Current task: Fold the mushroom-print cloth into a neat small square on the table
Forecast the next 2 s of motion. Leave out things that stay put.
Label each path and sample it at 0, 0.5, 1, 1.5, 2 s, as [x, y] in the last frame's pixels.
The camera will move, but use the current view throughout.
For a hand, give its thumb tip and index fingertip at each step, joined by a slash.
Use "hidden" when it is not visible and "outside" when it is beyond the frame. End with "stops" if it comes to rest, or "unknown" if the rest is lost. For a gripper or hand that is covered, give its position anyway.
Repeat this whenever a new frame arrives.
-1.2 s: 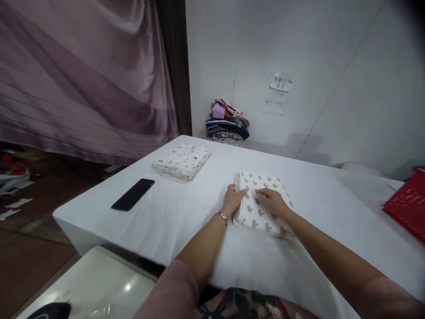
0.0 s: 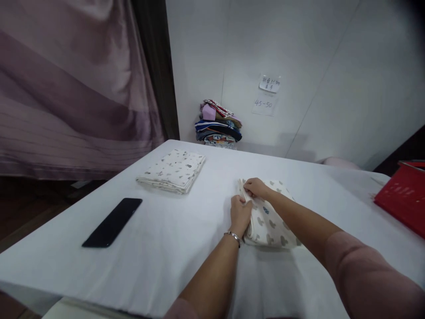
right hand: [244, 187]/[243, 189] [242, 183]/[239, 181] [241, 185]/[236, 181] [240, 183]/[238, 180] [241, 181]/[240, 179]

